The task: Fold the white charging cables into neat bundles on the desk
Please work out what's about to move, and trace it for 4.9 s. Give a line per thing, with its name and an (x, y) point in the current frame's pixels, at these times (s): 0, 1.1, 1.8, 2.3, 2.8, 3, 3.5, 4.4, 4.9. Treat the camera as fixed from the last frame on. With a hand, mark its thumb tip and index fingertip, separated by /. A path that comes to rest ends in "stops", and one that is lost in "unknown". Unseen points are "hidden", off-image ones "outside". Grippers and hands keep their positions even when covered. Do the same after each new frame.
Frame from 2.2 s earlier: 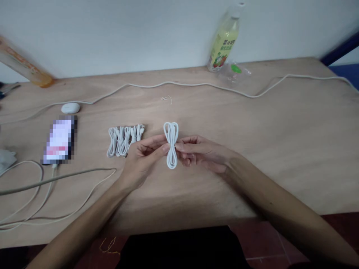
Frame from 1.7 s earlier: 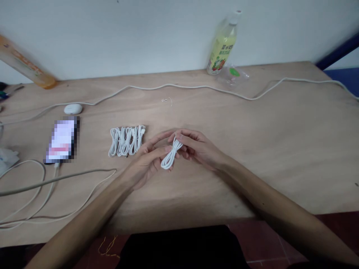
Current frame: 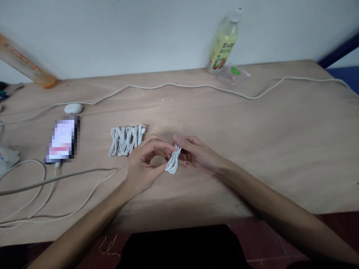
white charging cable bundle: (174, 157) (175, 155) (175, 146) (174, 142) (174, 140) (174, 140) (171, 141) (172, 145) (172, 145)
left hand: (182, 160)/(178, 152) (182, 161)/(178, 151) (175, 155)/(177, 144) (173, 151)/(176, 140) (171, 148)/(175, 137) (170, 147)/(172, 137) (170, 143)/(169, 134) (175, 149)/(173, 142) (175, 148)/(172, 143)
right hand: (172, 136)/(175, 156) (176, 132)/(178, 148) (182, 130)/(184, 140) (182, 131)/(186, 139) (180, 130)/(186, 139) (180, 129)/(188, 140) (177, 131)/(179, 142) (172, 134)/(179, 145) (174, 134)/(178, 145)

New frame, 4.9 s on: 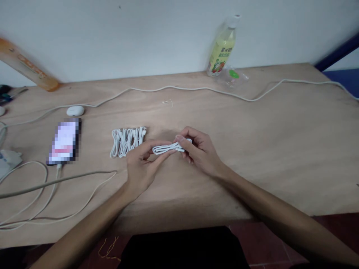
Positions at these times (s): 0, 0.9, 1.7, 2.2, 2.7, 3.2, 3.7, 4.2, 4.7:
right hand: (174, 136)/(179, 146) (176, 135)/(175, 142) (178, 139)/(177, 139) (177, 141)/(175, 141) (178, 143)/(177, 139) (177, 145)/(176, 141) (177, 145)/(177, 141) (177, 145)/(176, 142) (177, 145)/(176, 146)

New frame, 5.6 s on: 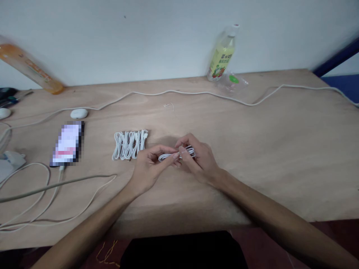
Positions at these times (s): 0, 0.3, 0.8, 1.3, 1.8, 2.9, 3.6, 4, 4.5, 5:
white charging cable bundle: (178, 154) (177, 153) (177, 154) (174, 150) (181, 141) (181, 144) (203, 136) stops
left hand: (179, 156)/(179, 155) (180, 155)/(179, 153) (181, 159)/(179, 152) (178, 152)/(176, 150) (176, 150)/(174, 144) (184, 157)/(190, 162) (183, 154)/(185, 161) stops
right hand: (179, 148)/(177, 151) (179, 147)/(178, 150) (179, 145)/(180, 149) (181, 145)/(179, 148) (180, 135)/(184, 137) (181, 141)/(175, 147) (201, 135)/(199, 127) stops

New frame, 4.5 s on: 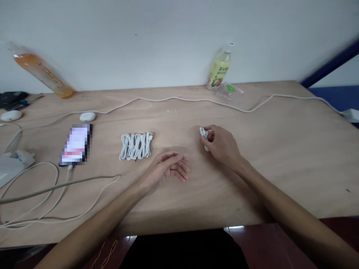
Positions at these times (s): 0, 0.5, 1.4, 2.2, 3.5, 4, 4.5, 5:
white charging cable bundle: (148, 145) (148, 145) (148, 140) (162, 142) (175, 144) (178, 146) (176, 145) (175, 144)
left hand: (187, 154)/(187, 163) (186, 155)/(187, 162) (150, 142)/(147, 146) (160, 145)/(161, 139) (179, 143)/(180, 141) (183, 148)/(177, 142) (184, 144)/(181, 143) (182, 143)/(180, 143)
right hand: (204, 136)/(201, 132) (204, 137)/(201, 133) (197, 134)/(199, 124) (177, 147)/(172, 144) (178, 145)/(175, 146) (182, 143)/(180, 147) (181, 142)/(180, 146) (181, 145)/(176, 146)

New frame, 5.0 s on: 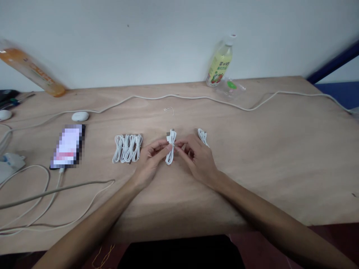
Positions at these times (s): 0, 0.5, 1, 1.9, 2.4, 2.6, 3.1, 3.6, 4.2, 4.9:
right hand: (177, 147)/(173, 148) (178, 147)/(171, 151) (178, 146)/(172, 150) (180, 147)/(177, 150) (179, 147)/(178, 144) (179, 147)/(176, 146) (181, 146)/(175, 148) (180, 146)/(176, 150) (179, 150)/(180, 154) (179, 144)/(178, 147)

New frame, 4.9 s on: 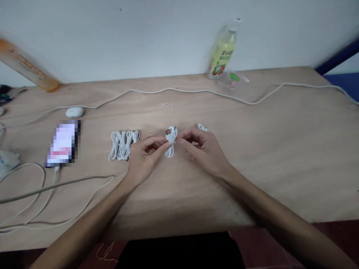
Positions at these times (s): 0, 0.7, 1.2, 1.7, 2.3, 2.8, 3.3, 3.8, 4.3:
white charging cable bundle: (171, 141) (171, 142) (171, 142) (169, 141) (170, 141) (167, 143) (172, 154) (157, 144) (147, 141)
white twist tie: (174, 140) (173, 143) (175, 142) (175, 140) (172, 143) (170, 148) (175, 139) (180, 130) (171, 143)
left hand: (172, 142)/(171, 143) (172, 144)/(171, 145) (175, 144)/(171, 146) (173, 141)/(171, 140) (174, 143)/(174, 140) (169, 135)/(183, 139) (162, 133)/(186, 145) (179, 147)/(175, 144) (170, 140)/(165, 149)
right hand: (177, 141)/(176, 143) (178, 142)/(175, 148) (180, 142)/(177, 147) (179, 139)/(178, 146) (176, 144)/(173, 149) (171, 148)/(167, 151) unknown

